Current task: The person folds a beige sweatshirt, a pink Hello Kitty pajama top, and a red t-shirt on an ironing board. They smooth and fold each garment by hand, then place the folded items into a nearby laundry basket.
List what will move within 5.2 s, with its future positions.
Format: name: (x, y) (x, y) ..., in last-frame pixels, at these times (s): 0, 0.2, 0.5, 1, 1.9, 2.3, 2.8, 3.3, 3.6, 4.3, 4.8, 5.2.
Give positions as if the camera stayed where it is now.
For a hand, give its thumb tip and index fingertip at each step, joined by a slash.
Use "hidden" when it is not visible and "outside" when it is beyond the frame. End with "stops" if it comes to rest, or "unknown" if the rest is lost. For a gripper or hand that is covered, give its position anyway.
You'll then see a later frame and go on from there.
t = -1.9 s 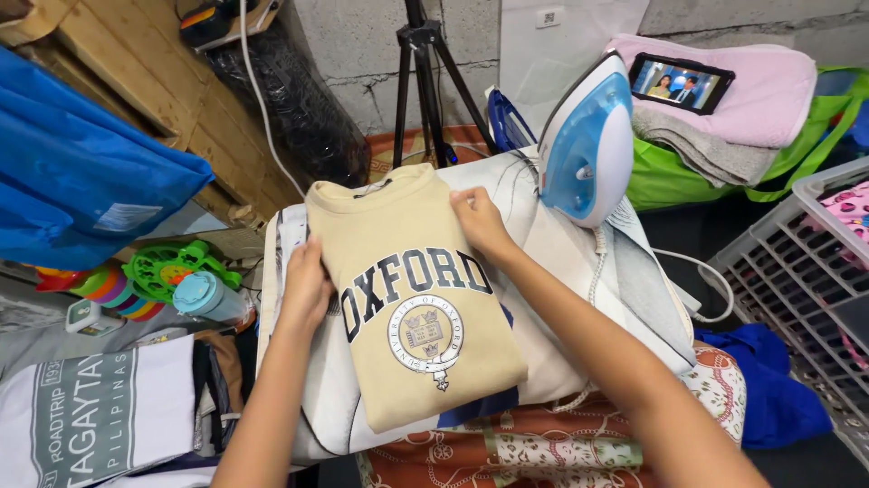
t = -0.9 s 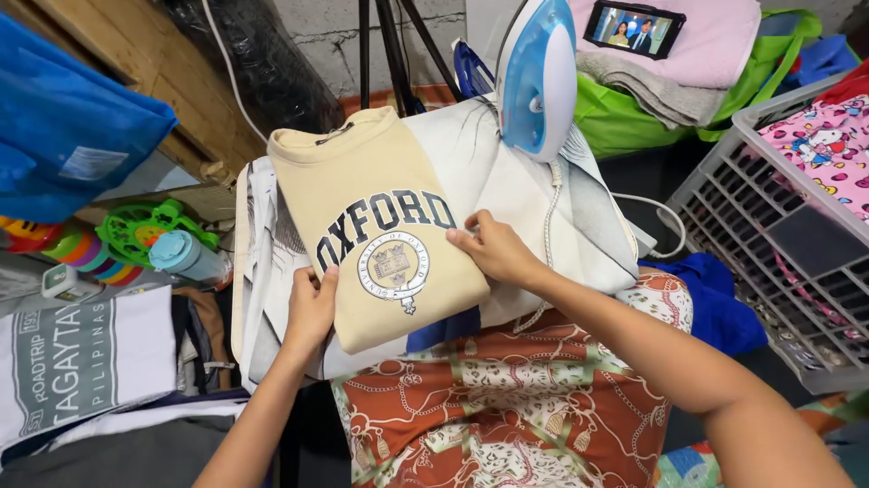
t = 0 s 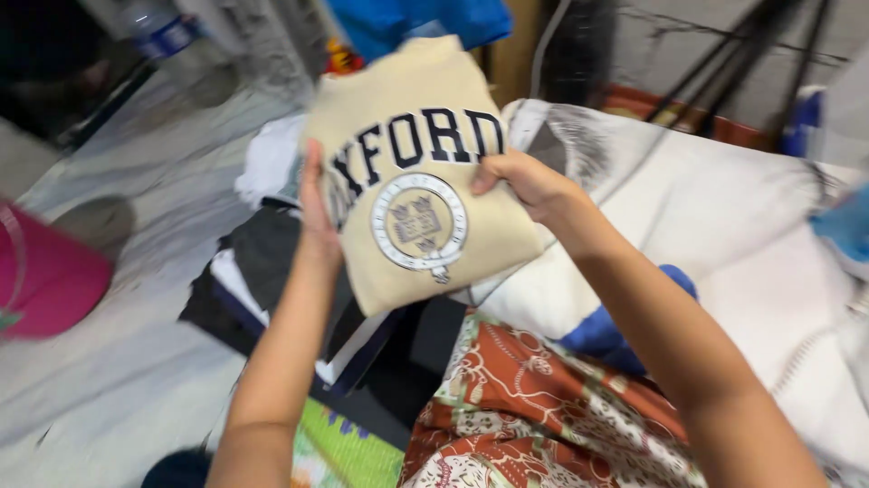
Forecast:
beige Oxford sweatshirt: (414, 176) (261, 174) (292, 261) (165, 231) (309, 271) (313, 344) (310, 357) (310, 357) (310, 357) hidden hidden hidden
dark grey folded shorts: (265, 251) (265, 251) (265, 251) (265, 251) (399, 118) (268, 255) (271, 263) (298, 242) (287, 251) hidden hidden hidden
left hand: (311, 140)/(350, 125) (169, 193)/(220, 165) (262, 270)/(282, 266) (112, 244)/(143, 228) (261, 250)/(227, 245) (193, 236)/(229, 219) (234, 243)/(215, 236) (324, 245)/(304, 211) (457, 235)/(456, 219) outside outside outside
right hand: (477, 184)/(450, 168) (374, 192)/(356, 183) (355, 244)/(363, 241) (364, 323)/(310, 308) (387, 79)/(371, 70) (290, 306)/(266, 298) (341, 322)/(297, 328) (393, 289)/(345, 293) (485, 284)/(474, 284) outside outside outside

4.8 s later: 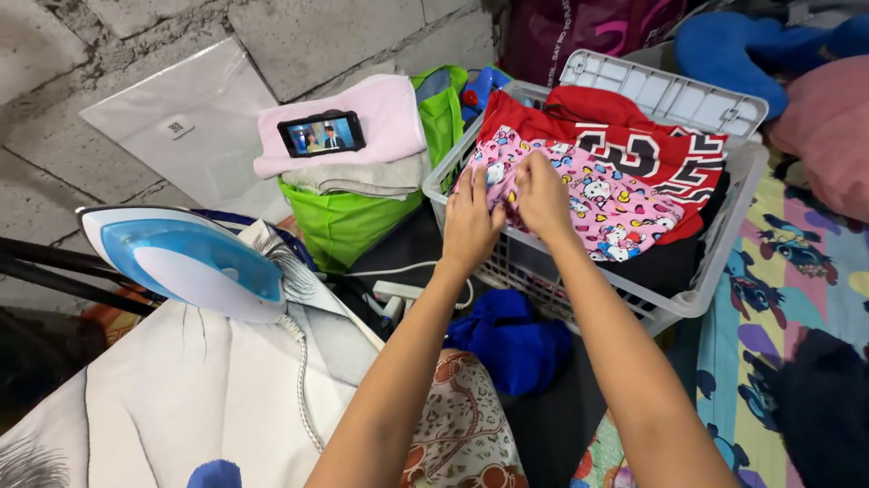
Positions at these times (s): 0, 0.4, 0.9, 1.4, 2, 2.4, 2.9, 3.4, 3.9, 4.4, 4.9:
pink Hello Kitty pajama garment: (587, 192) (560, 185) (313, 329) outside outside outside outside outside outside outside outside
left hand: (499, 208)/(479, 169) (454, 172)/(462, 156) (54, 387)/(84, 360) outside outside outside outside outside outside outside unknown
right hand: (519, 168)/(523, 169) (487, 210)/(498, 173) (403, 302)/(394, 276) outside outside outside outside outside outside outside (88, 484)/outside

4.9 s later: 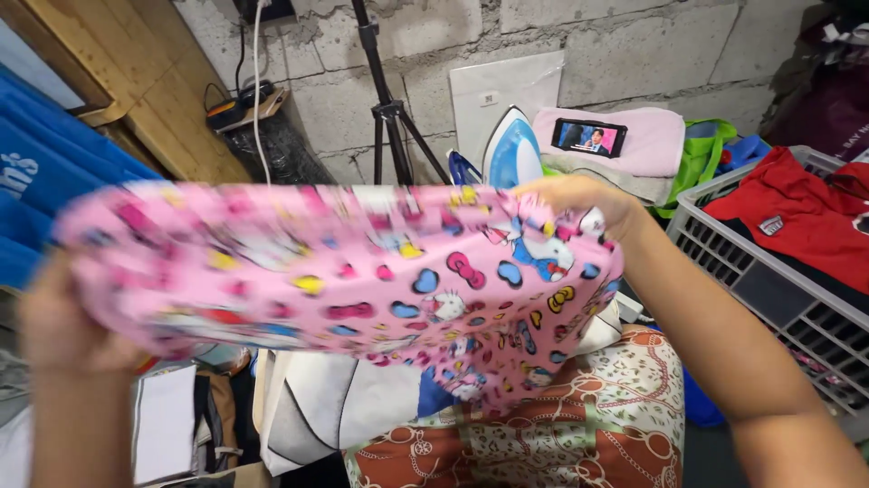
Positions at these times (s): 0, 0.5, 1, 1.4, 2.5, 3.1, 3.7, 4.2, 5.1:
pink Hello Kitty pajama garment: (380, 278) (387, 329) (404, 363) (412, 363) (388, 329) (399, 335) (390, 329) (399, 330) (406, 320)
left hand: (107, 244)/(143, 217) (230, 223)/(242, 215) (286, 346)/(288, 325) (286, 322)/(274, 318) (225, 257)/(220, 256) (306, 297)/(299, 266) (281, 293)/(272, 295) (287, 277)/(269, 268) (370, 230)/(372, 226)
right hand: (533, 192)/(502, 197) (440, 232)/(437, 221) (467, 291)/(445, 288) (397, 302)/(396, 285) (394, 241)/(389, 237) (372, 279)/(357, 261) (408, 258)/(399, 246) (416, 251)/(413, 242) (478, 236)/(472, 229)

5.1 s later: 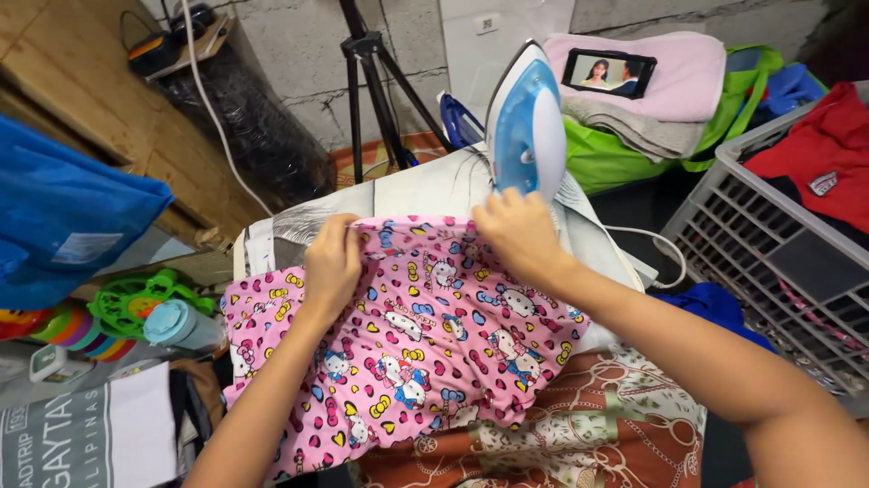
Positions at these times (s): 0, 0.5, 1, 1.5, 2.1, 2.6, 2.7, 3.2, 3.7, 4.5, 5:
pink Hello Kitty pajama garment: (407, 339) (426, 340) (452, 328) (469, 303) (437, 331) (434, 333) (427, 329) (429, 315) (433, 314) stops
left hand: (355, 227)/(357, 220) (429, 283)/(420, 279) (527, 211)/(553, 184) (472, 139)/(478, 113) (535, 273)/(572, 243) (416, 288)/(431, 269) (406, 296)/(420, 271) (265, 348)/(263, 314) (238, 370)/(246, 345) (245, 306)/(222, 285) (300, 302)/(295, 276)
right hand: (493, 228)/(486, 220) (601, 249)/(592, 236) (551, 248)/(561, 188) (615, 248)/(609, 254) (569, 212)/(552, 204) (561, 217)/(562, 197) (495, 261)/(490, 240) (301, 347)/(281, 316) (311, 342)/(316, 316) (310, 278)/(323, 272) (325, 313)/(316, 274)

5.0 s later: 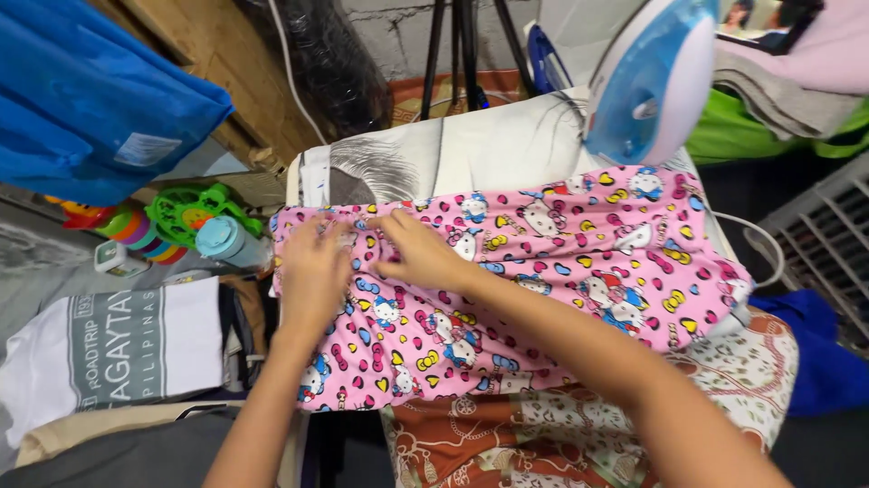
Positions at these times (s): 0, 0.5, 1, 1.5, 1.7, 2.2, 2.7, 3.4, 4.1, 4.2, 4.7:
pink Hello Kitty pajama garment: (496, 285) (478, 300) (487, 299) (495, 284) (496, 280) (507, 277) (502, 268) (510, 260) (497, 275) (499, 276) (508, 243)
left hand: (347, 254)/(346, 225) (442, 247)/(453, 231) (515, 201)/(510, 185) (500, 154)/(494, 150) (514, 154)/(516, 150) (437, 262)/(437, 252) (434, 371)/(435, 345) (407, 300)/(409, 280) (306, 389)/(330, 371) (279, 373)/(306, 360) (319, 319)/(315, 308)
right hand: (373, 269)/(368, 226) (642, 239)/(638, 226) (670, 184)/(682, 170) (730, 155)/(739, 161) (724, 138)/(747, 139) (486, 382)/(481, 355) (464, 343)/(457, 343) (464, 278)/(464, 274) (498, 349)/(496, 342) (511, 360)/(510, 352) (443, 315)/(436, 289)

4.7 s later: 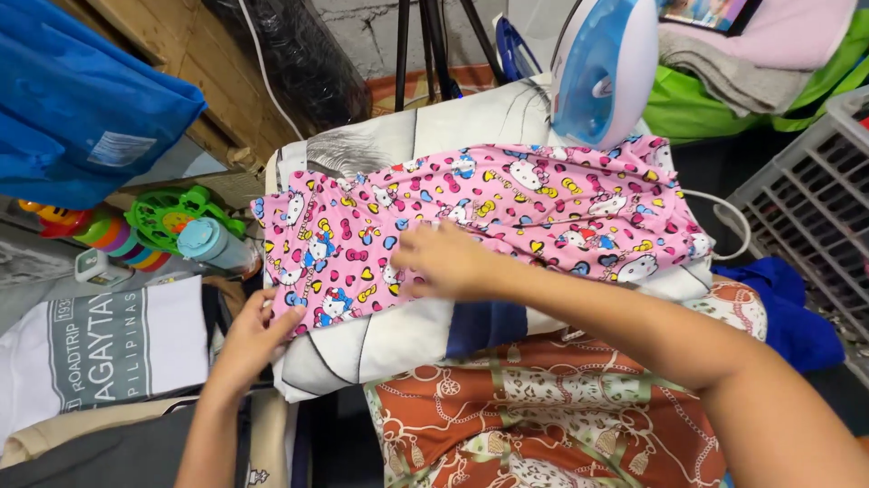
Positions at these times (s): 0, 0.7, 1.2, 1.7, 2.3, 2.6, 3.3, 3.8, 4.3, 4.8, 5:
pink Hello Kitty pajama garment: (475, 224) (438, 233) (423, 237) (440, 241) (435, 242) (434, 235) (445, 240) (435, 239) (435, 234) (420, 240) (423, 240)
left hand: (291, 308)/(289, 299) (190, 309)/(171, 328) (472, 287)/(493, 255) (552, 272)/(556, 243) (556, 234)/(542, 233) (555, 214)/(535, 222) (571, 239)/(557, 227) (563, 239)/(559, 222) (452, 275)/(442, 263) (509, 257)/(522, 222) (526, 265)/(536, 222)
right hand: (412, 295)/(405, 270) (387, 299)/(369, 287) (578, 276)/(565, 252) (571, 294)/(581, 226) (648, 227)/(631, 228) (625, 236)/(625, 247) (645, 190)/(646, 180) (588, 238)/(599, 208) (607, 227)/(631, 206) (579, 220)/(627, 193) (583, 219)/(616, 202)

